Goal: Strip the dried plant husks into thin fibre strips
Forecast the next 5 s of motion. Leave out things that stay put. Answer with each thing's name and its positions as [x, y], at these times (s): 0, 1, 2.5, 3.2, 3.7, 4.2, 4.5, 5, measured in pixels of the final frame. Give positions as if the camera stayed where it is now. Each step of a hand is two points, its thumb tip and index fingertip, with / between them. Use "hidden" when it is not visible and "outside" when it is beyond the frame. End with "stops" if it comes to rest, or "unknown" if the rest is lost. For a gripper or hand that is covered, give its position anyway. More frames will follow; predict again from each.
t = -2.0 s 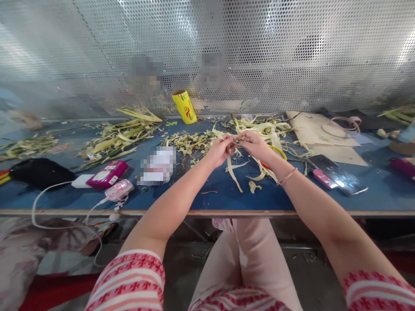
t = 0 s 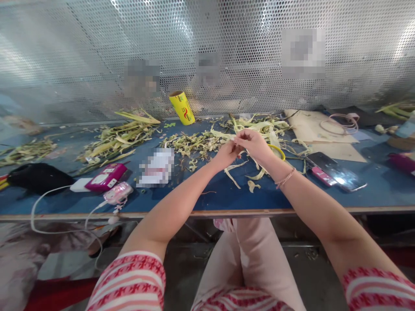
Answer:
right hand: [230, 139]/[237, 141] [231, 138]/[238, 138] [237, 133]/[239, 141] [260, 124]/[260, 119] [230, 157]/[223, 158] [234, 135]/[230, 136] [234, 138]/[233, 138] [236, 136]/[233, 141]

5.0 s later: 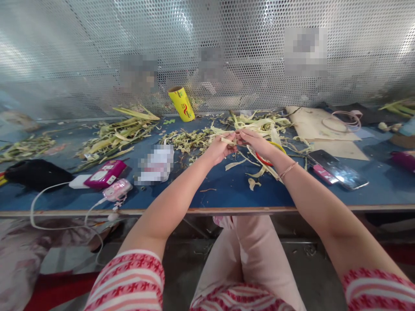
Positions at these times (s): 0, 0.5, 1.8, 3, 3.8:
pale dried husk strip: [231, 141] [232, 141] [236, 145] [237, 143] [239, 147]
left hand: [238, 132]/[239, 138] [236, 131]/[238, 138] [247, 154]/[249, 158] [245, 132]/[247, 150] [247, 139]/[249, 152]
right hand: [237, 133]/[234, 138] [240, 135]/[237, 136] [231, 142]/[232, 146] [236, 138]/[236, 139] [239, 132]/[242, 137]

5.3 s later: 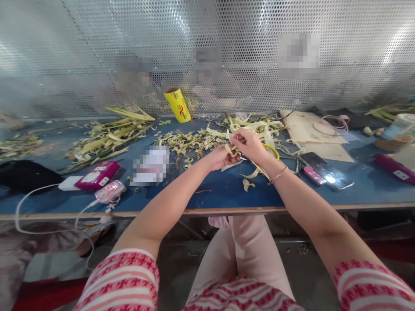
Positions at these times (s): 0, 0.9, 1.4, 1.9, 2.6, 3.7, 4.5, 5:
pale dried husk strip: [232, 149] [230, 141] [232, 139] [238, 140] [234, 134] [242, 139] [234, 141] [228, 138]
left hand: [239, 144]/[239, 151] [233, 148]/[234, 145] [243, 141]/[239, 147] [240, 138]/[237, 142] [233, 132]/[234, 133] [243, 149]/[234, 145] [232, 129]/[229, 138] unknown
right hand: [230, 139]/[233, 141] [230, 140]/[226, 143] [236, 143]/[224, 130] [247, 132]/[236, 120] [242, 122]/[231, 132] [260, 113]/[251, 114] [234, 129]/[235, 134] [233, 129]/[230, 131]

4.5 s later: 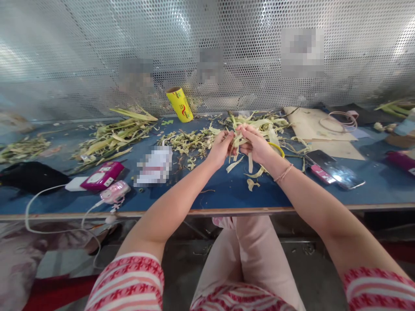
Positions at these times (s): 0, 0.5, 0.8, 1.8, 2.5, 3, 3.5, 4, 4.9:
right hand: [237, 128]/[238, 132] [236, 127]/[234, 130] [238, 126]/[234, 129] [237, 125]/[239, 134] [237, 127]/[238, 131] [244, 120]/[239, 125] [240, 126]/[238, 129] [236, 127]/[241, 135] [234, 134]/[234, 136]

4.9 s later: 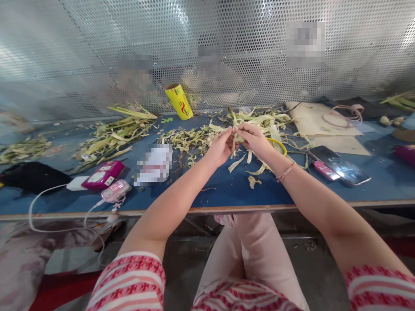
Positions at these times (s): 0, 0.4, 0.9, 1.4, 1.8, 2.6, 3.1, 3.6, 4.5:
left hand: [235, 125]/[235, 132] [228, 129]/[226, 133] [218, 122]/[218, 131] [235, 123]/[231, 132] [232, 128]/[234, 126] [236, 136]/[239, 126] [234, 139]/[238, 122] [238, 135]/[235, 128] [232, 132]/[228, 130]
right hand: [234, 131]/[234, 133] [231, 132]/[232, 134] [235, 122]/[236, 126] [235, 122]/[236, 128] [236, 121]/[237, 126] [245, 114]/[242, 117] [238, 122]/[242, 131] [236, 128]/[239, 132] [239, 129]/[239, 132]

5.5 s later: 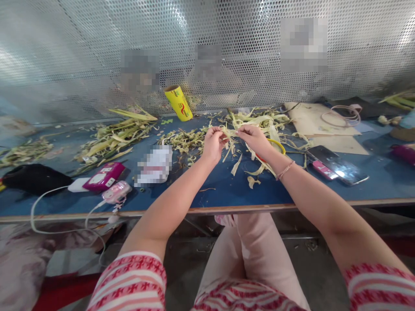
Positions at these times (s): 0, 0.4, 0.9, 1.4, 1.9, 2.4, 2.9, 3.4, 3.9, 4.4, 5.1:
left hand: [223, 132]/[220, 131] [225, 130]/[222, 131] [233, 134]/[229, 134] [230, 137]/[228, 135] [229, 134]/[226, 133] [229, 133]/[226, 134] [229, 135]/[225, 134] [229, 138]/[226, 133] [229, 134]/[227, 124] [225, 140]/[233, 126] [231, 133]/[228, 130]

